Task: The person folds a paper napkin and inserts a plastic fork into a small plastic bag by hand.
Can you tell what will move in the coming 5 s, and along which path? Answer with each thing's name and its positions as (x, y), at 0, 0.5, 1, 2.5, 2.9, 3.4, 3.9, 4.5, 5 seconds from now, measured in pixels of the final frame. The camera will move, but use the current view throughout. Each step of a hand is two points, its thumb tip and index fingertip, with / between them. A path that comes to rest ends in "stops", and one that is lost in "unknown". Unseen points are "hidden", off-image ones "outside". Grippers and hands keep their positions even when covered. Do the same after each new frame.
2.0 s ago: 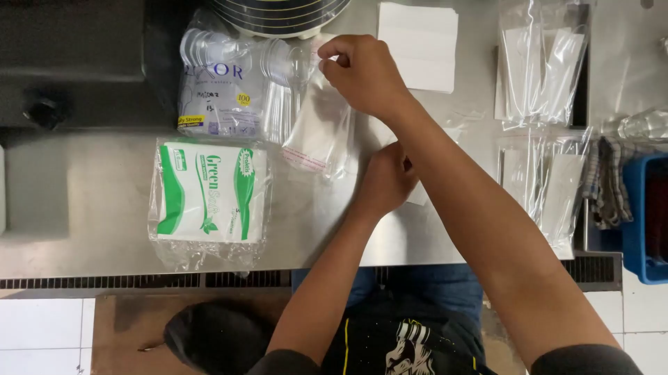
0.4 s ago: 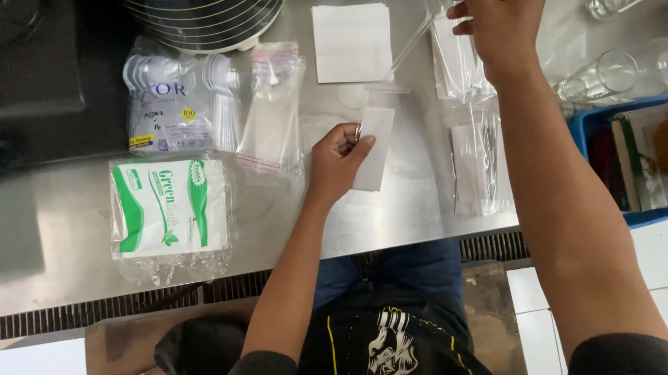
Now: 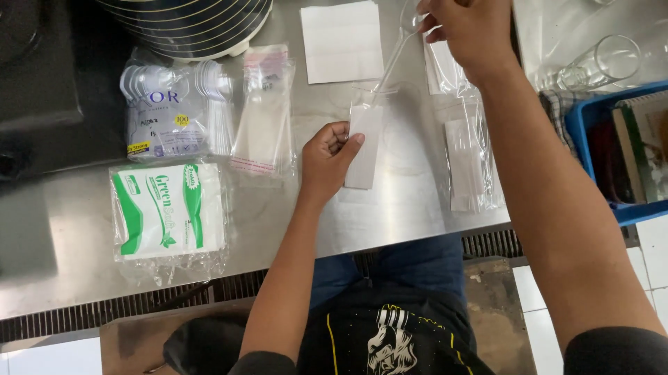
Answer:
small clear plastic bag with folded napkin: (364, 142) (363, 140) (361, 140) (360, 130) (360, 129) (359, 129) (357, 127) (356, 131) (346, 128)
clear plastic spoon: (397, 50) (375, 86) (365, 108) (361, 128) (360, 127) (360, 127) (356, 126) (357, 130) (362, 142)
right hand: outside/(427, 5) (393, 43)/(387, 27) (382, 70)/(374, 68) (369, 87)/(370, 92) (384, 89)/(378, 85) (378, 86)/(365, 40) (371, 90)/(360, 55) (376, 99)/(357, 64) (357, 130)/(358, 114)

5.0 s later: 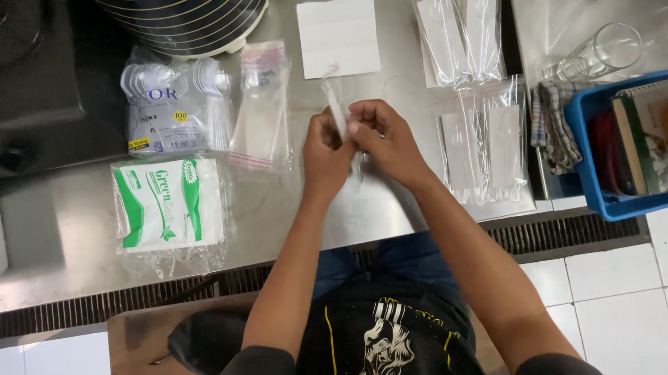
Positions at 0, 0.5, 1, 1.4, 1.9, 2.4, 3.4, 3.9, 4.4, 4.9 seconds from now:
small clear plastic bag with folded napkin: (340, 123) (362, 147) (370, 157) (368, 164) (368, 167) (372, 165) (369, 162) (367, 168) (365, 164) (364, 163)
clear plastic spoon: (357, 137) (362, 147) (369, 159) (368, 165) (368, 168) (372, 166) (369, 163) (367, 169) (365, 165) (365, 164)
left hand: (358, 130)/(342, 128) (353, 117)/(338, 113) (349, 117)/(352, 124) (348, 122)/(350, 127) (346, 124)/(346, 117) (353, 116)/(351, 121) (351, 118)/(353, 123) (354, 120)/(355, 125) (347, 121)/(349, 124) (345, 119)/(347, 122)
right hand: (351, 125)/(353, 109) (376, 124)/(369, 139) (375, 118)/(374, 121) (377, 117)/(378, 117) (380, 122)/(374, 115) (382, 120)/(377, 123) (378, 116)/(374, 121) (362, 125)/(363, 123) (372, 121)/(373, 122) (371, 119)/(375, 120)

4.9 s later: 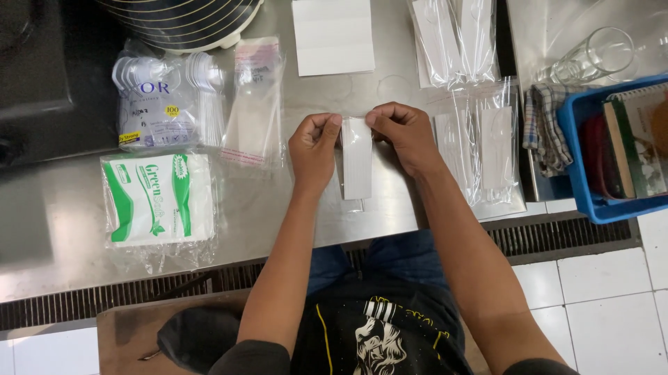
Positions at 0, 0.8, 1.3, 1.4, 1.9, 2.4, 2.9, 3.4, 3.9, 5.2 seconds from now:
small clear plastic bag with folded napkin: (356, 160) (360, 161) (362, 158) (365, 159) (365, 165) (358, 161) (357, 163) (353, 156) (368, 153) (473, 17)
clear plastic spoon: (357, 161) (361, 162) (363, 159) (366, 160) (366, 166) (359, 163) (359, 164) (355, 158) (369, 154) (473, 16)
left hand: (337, 117)/(339, 119) (348, 119)/(327, 95) (344, 117)/(321, 97) (344, 118)/(323, 100) (351, 120)/(331, 101) (349, 119)/(318, 96) (347, 120)/(321, 98) (334, 118)/(309, 100) (330, 120)/(311, 101) (395, 63)/(388, 54)
right hand: (363, 117)/(367, 118) (369, 119)/(371, 119) (371, 114)/(372, 115) (373, 115)/(375, 114) (366, 123)/(374, 91) (376, 120)/(384, 90) (373, 120)/(382, 94) (356, 145)/(371, 127) (375, 168)/(384, 168) (475, 28)/(489, 26)

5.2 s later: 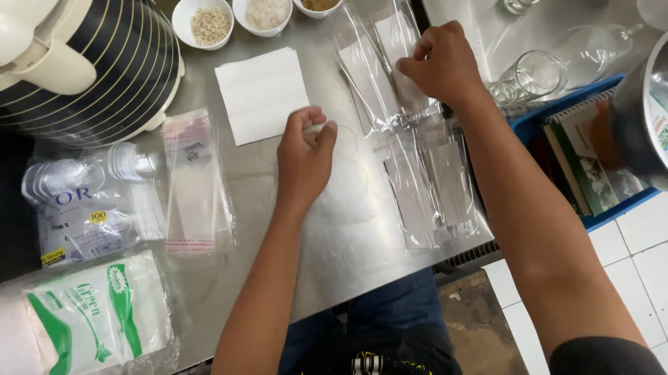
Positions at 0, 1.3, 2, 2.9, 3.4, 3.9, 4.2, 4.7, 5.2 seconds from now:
small clear plastic bag with folded napkin: (402, 57) (408, 59) (406, 74) stops
white paper napkin: (263, 95) (263, 95) (263, 95) (264, 94) (281, 163) (289, 183) stops
left hand: (329, 126)/(321, 113) (349, 53)/(344, 52) (260, 142)/(263, 111) (250, 120)/(248, 134) (278, 192)/(281, 188) (288, 223)/(290, 213) (284, 224)/(285, 210) (282, 224)/(284, 210) (279, 226)/(281, 214)
right hand: (406, 67)/(419, 65) (425, 80)/(423, 80) (337, 160)/(328, 148) (315, 166)/(310, 161) (326, 176)/(317, 155) (323, 212)/(316, 210) (327, 211)/(318, 210) (333, 208)/(324, 201) (332, 208)/(324, 199)

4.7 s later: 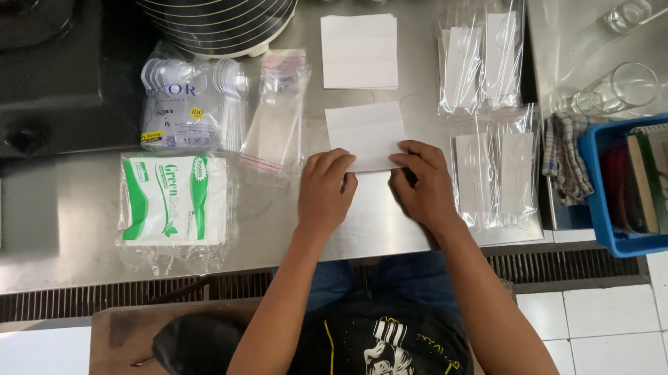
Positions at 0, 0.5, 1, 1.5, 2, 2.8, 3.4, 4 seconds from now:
white paper napkin: (366, 135) (366, 136) (366, 137) (370, 145) (370, 142) (365, 151) (367, 155) (368, 156)
left hand: (348, 171)/(353, 158) (345, 171)/(350, 161) (339, 171)/(344, 161) (337, 172)/(344, 165) (342, 172)/(344, 168) (337, 167)/(331, 178) (340, 166)/(327, 153) (343, 163)/(332, 150)
right hand: (399, 169)/(393, 159) (398, 168)/(393, 157) (400, 169)/(398, 155) (407, 169)/(401, 157) (408, 167)/(404, 163) (400, 169)/(410, 172) (402, 168)/(410, 177) (405, 167)/(413, 178)

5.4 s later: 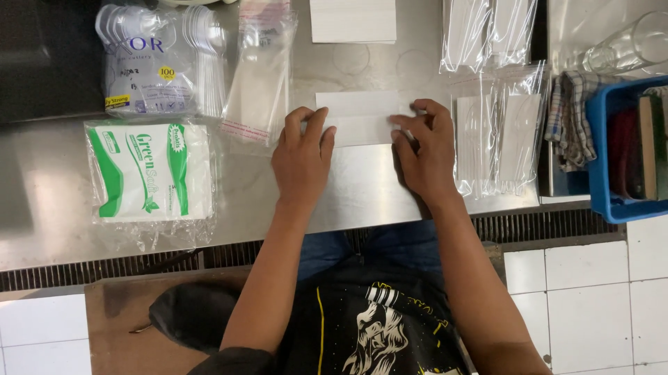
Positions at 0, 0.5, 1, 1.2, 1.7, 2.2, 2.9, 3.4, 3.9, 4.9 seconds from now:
left hand: (330, 130)/(323, 112) (341, 132)/(366, 123) (340, 150)/(379, 143) (316, 165)/(351, 149) (312, 160)/(328, 139) (338, 174)/(333, 143) (337, 175)/(332, 144) (338, 171)/(333, 139) (335, 146)/(335, 132) (332, 148)/(338, 144)
right hand: (399, 131)/(397, 117) (393, 138)/(389, 124) (399, 139)/(388, 125) (399, 139)/(388, 126) (398, 138)/(388, 125) (404, 137)/(394, 123) (403, 156)/(406, 136) (400, 142)/(400, 138) (406, 133)/(405, 136) (407, 138)/(401, 125)

